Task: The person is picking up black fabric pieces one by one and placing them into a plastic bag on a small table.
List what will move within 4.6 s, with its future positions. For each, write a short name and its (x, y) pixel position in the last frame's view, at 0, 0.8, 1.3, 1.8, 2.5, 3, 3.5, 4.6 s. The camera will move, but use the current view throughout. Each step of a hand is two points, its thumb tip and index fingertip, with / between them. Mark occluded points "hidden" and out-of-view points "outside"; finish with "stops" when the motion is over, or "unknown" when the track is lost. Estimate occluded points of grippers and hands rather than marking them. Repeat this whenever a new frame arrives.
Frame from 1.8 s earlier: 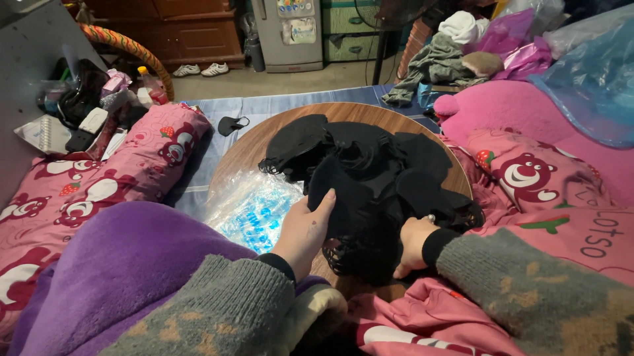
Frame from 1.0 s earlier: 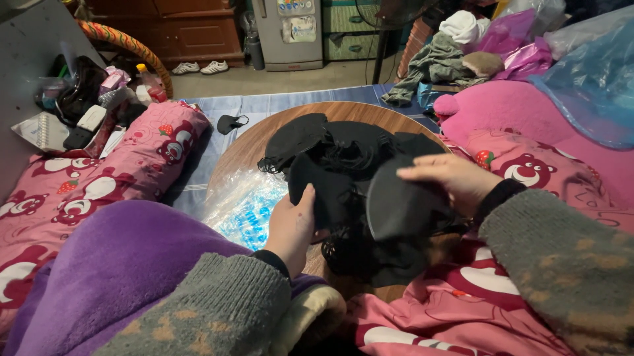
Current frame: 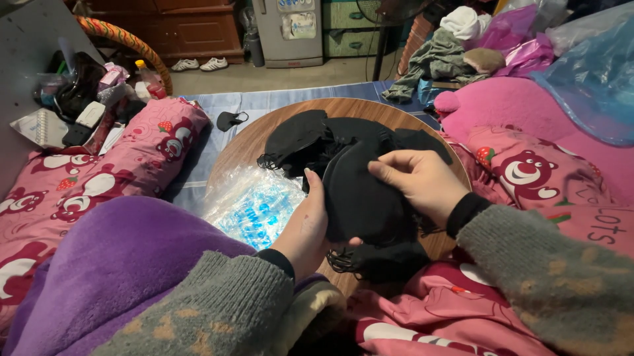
stack of black face masks: (342, 198) (352, 199) (352, 210) (338, 188) (302, 179) stops
black face mask: hidden hidden hidden hidden (390, 264) (389, 265) (389, 258) (413, 218)
left hand: (308, 157)/(350, 186) (360, 179)/(360, 200) (361, 200)/(356, 212) (334, 163)/(345, 193) (290, 160)/(308, 182) stops
right hand: (367, 163)/(368, 170) (355, 176)/(356, 156) (344, 189)/(338, 163) (369, 189)/(364, 160) (385, 254)/(410, 241) (385, 256)/(413, 236) (393, 249)/(411, 250) (410, 183)/(411, 179)

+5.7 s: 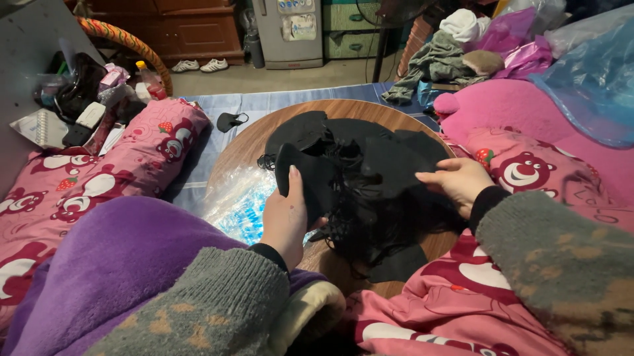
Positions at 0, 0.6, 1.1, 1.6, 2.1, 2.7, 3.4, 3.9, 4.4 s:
stack of black face masks: (306, 182) (321, 182) (325, 173) (348, 200) (359, 205) (357, 206) (319, 180) (333, 184) (335, 189)
black face mask: (406, 168) (415, 133) (369, 217) (368, 200) (365, 205) hidden hidden hidden hidden
left hand: (294, 163)/(309, 184) (311, 159)/(324, 183) (333, 155)/(339, 181) (338, 161)/(357, 198) (370, 188)/(368, 208) (372, 197)/(365, 214) (318, 155)/(329, 186) (331, 166)/(340, 196) (335, 170)/(340, 200)
right hand: (418, 174)/(441, 163) (437, 112)/(443, 120) (361, 181)/(358, 174) (366, 167)/(366, 166) (363, 170)/(370, 168) (350, 177)/(343, 145) (378, 188)/(375, 163) (412, 182)/(432, 173) (404, 188)/(426, 179)

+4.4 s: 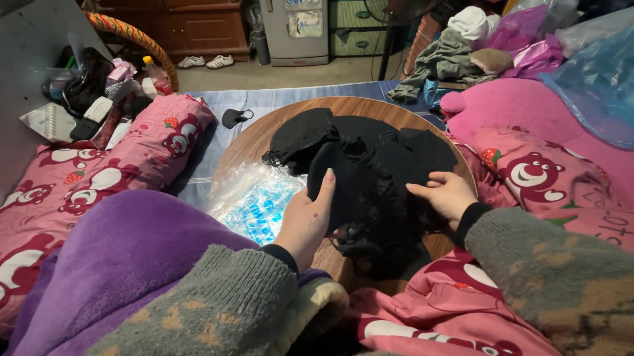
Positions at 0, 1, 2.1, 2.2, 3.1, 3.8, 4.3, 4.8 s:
stack of black face masks: (340, 186) (341, 190) (361, 196) (361, 195) (342, 179) (349, 190) (350, 192) (352, 195)
black face mask: (396, 166) (418, 165) (369, 190) (369, 190) hidden hidden hidden hidden
left hand: (340, 167)/(345, 197) (338, 159)/(346, 193) (369, 177)/(368, 195) (369, 177)/(368, 195) (340, 162)/(344, 186) (353, 175)/(349, 196) stops
right hand: (409, 187)/(432, 178) (427, 129)/(419, 137) (368, 169)/(375, 157) (369, 168)/(372, 149) (388, 174)/(392, 156) (417, 162)/(423, 171) (421, 158)/(422, 154) (428, 163)/(443, 165)

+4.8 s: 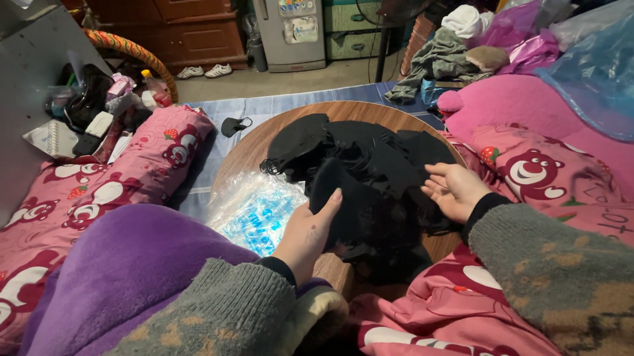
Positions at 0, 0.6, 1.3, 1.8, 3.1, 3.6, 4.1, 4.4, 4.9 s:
stack of black face masks: (347, 202) (349, 204) (330, 199) (346, 203) (335, 188) stops
black face mask: (394, 166) (388, 167) (379, 188) (362, 201) hidden hidden hidden hidden hidden
black face mask: (402, 264) (402, 264) (402, 264) (402, 264) (402, 264) (402, 264) (386, 272) (389, 271) (402, 254)
left hand: (348, 186)/(345, 206) (351, 188)/(346, 209) (328, 169)/(344, 201) (302, 159)/(350, 191) (328, 164)/(336, 189) stops
right hand: (424, 165)/(440, 166) (398, 183)/(408, 181) (396, 152)/(396, 145) (362, 178)/(366, 167) (390, 190)/(388, 175) (384, 260)/(414, 248) (392, 270)/(423, 233) (404, 271)/(421, 245) (429, 248)/(438, 244)

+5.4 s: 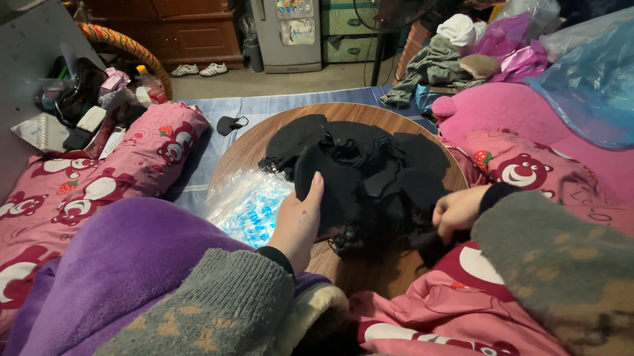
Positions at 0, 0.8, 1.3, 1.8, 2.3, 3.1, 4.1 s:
stack of black face masks: (329, 188) (330, 189) (330, 185) (348, 198) (357, 200) (353, 208) (333, 187)
black face mask: (431, 242) (422, 178) (367, 191) (365, 195) (360, 199) hidden hidden
left hand: (326, 162)/(331, 185) (324, 168)/(331, 186) (334, 164)/(356, 195) (325, 156)/(363, 187) (366, 183)/(363, 198) (360, 195)/(351, 211) (330, 167)/(333, 189)
right hand: (441, 240)/(441, 232) (425, 145)/(419, 139) (376, 155)/(380, 165) (363, 169)/(372, 175) (366, 159)/(358, 154) (340, 190)/(333, 166) (407, 200)/(421, 178)

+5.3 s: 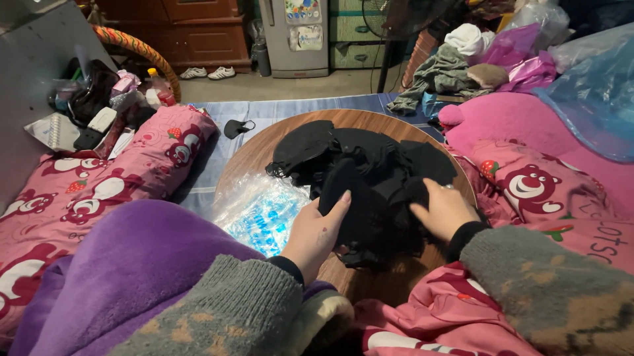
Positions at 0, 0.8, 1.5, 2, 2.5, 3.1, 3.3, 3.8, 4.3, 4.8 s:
stack of black face masks: (353, 203) (345, 204) (335, 197) (330, 193) (345, 201) (359, 204) (357, 206) (363, 222) (358, 205) (329, 184)
black face mask: (411, 196) (407, 203) (365, 197) (371, 190) (365, 198) (363, 204) (360, 206) hidden hidden hidden
left hand: (354, 190)/(350, 209) (349, 184)/(346, 207) (333, 172)/(341, 201) (354, 178)/(350, 196) (323, 159)/(353, 188) (365, 189)/(364, 205) (368, 190)/(363, 205) (380, 210)/(372, 219) (367, 182)/(368, 208) (332, 160)/(340, 182)
right hand: (416, 205)/(425, 182) (428, 187)/(427, 189) (368, 194)/(365, 194) (390, 159)/(395, 154) (371, 174)/(375, 165) (367, 174)/(375, 163) (361, 182)/(359, 171) (350, 188)/(344, 168) (358, 195)/(363, 158) (381, 196)/(382, 187)

